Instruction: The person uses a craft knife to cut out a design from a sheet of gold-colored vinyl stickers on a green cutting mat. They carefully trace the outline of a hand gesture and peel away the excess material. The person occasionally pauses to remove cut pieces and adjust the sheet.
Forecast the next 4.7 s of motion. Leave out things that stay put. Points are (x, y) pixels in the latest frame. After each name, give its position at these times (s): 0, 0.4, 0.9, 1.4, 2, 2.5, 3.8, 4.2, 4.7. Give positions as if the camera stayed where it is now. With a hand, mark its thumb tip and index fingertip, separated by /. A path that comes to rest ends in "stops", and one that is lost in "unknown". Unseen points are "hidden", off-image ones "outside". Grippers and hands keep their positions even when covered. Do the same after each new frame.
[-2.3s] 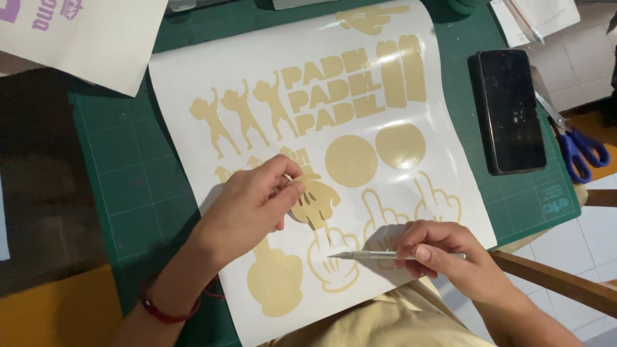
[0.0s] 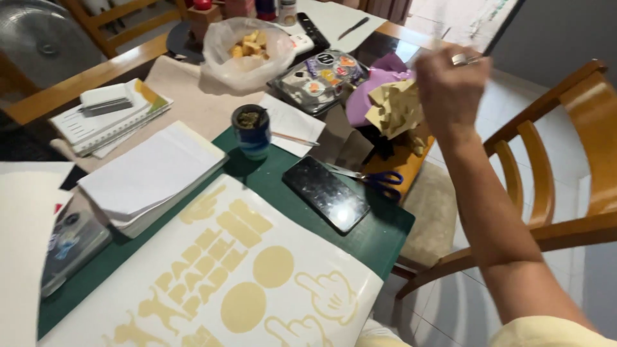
silver craft knife: (439, 39) (392, 96) (352, 163) (279, 286) (123, 243) (38, 211) outside outside outside
white sheet with gold vinyl stickers: (214, 294) (214, 294) (214, 294) (214, 294) (231, 321) (196, 298) (229, 325) stops
right hand: (431, 55)/(431, 66) (382, 121)/(389, 113) unknown

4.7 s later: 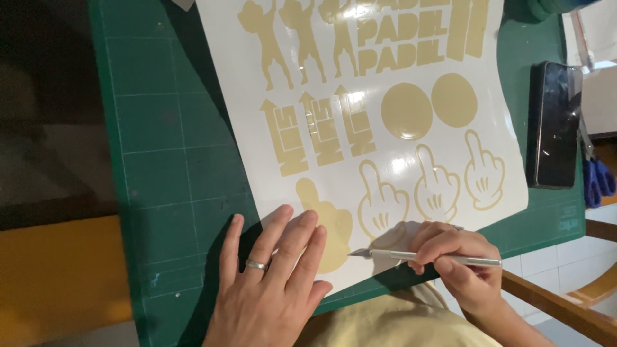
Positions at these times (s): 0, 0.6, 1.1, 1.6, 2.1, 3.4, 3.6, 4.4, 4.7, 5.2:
silver craft knife: (424, 257) (422, 261) (415, 270) (432, 263) (429, 270) (424, 267) (424, 266) (417, 269) (404, 284) (420, 279)
left hand: (328, 287)/(322, 233) (328, 287)/(322, 235) (334, 278)/(330, 256) (332, 275)/(329, 242) (339, 293)/(325, 224) (330, 281)/(329, 234) (331, 279)/(328, 233) (297, 290)/(270, 248) (319, 309)/(301, 248) (315, 289)/(326, 254)
right hand: (438, 259)/(419, 264) (434, 264)/(414, 265) (427, 274)/(404, 274) (458, 268)/(430, 269) (445, 252)/(430, 274) (437, 250)/(422, 270) (436, 250)/(423, 270) (428, 257)/(418, 273) (420, 280)/(408, 287) (444, 270)/(429, 285)

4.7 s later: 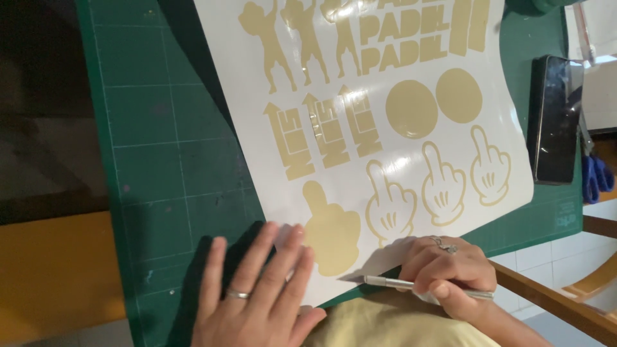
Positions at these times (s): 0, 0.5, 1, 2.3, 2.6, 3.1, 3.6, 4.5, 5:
silver craft knife: (416, 286) (431, 280) (438, 271) (432, 270) (433, 269) (427, 276) (413, 292) (402, 292) (409, 291)
left hand: (330, 313)/(311, 253) (326, 294)/(336, 258) (335, 295)/(323, 281) (316, 295)/(312, 275) (319, 307)/(309, 274) (343, 309)/(333, 240) (344, 318)/(333, 235) (337, 303)/(327, 269) (345, 253)/(325, 275)
right hand: (433, 282)/(420, 288) (456, 271)/(440, 285) (459, 254)/(444, 274) (452, 256)/(436, 275) (451, 253)/(434, 273) (443, 268)/(430, 283) (422, 300)/(410, 295) (413, 304)/(402, 298) (420, 301)/(404, 294)

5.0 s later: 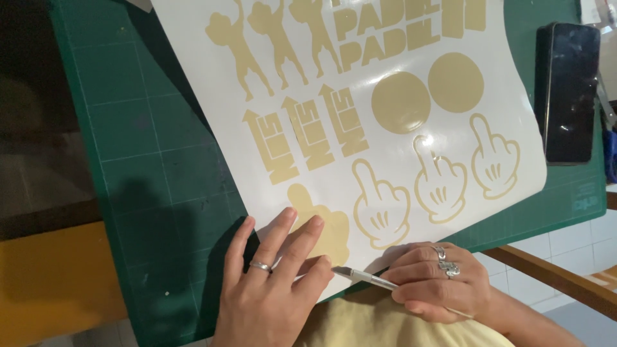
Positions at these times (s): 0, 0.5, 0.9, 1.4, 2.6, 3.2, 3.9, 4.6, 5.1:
silver craft knife: (402, 290) (417, 285) (417, 281) (417, 279) (402, 267) (400, 263) (401, 268) (400, 268) (403, 264)
hand-shaped gold vinyl piece: (325, 233) (327, 233) (332, 230) (337, 229) stops
left hand: (333, 253)/(314, 276) (332, 263)/(317, 258) (324, 254)/(318, 256) (320, 239)/(314, 246) (313, 219)/(311, 229) (322, 231)/(313, 240) (321, 221)/(311, 230) (320, 221)/(312, 232) (320, 221)/(319, 224)
right hand: (411, 301)/(398, 293) (430, 286)/(411, 286) (432, 285)/(413, 284) (431, 282)/(412, 282) (421, 274)/(397, 269) (419, 265)/(395, 265) (419, 270)/(396, 271) (418, 270)/(396, 272) (425, 265)/(399, 267)

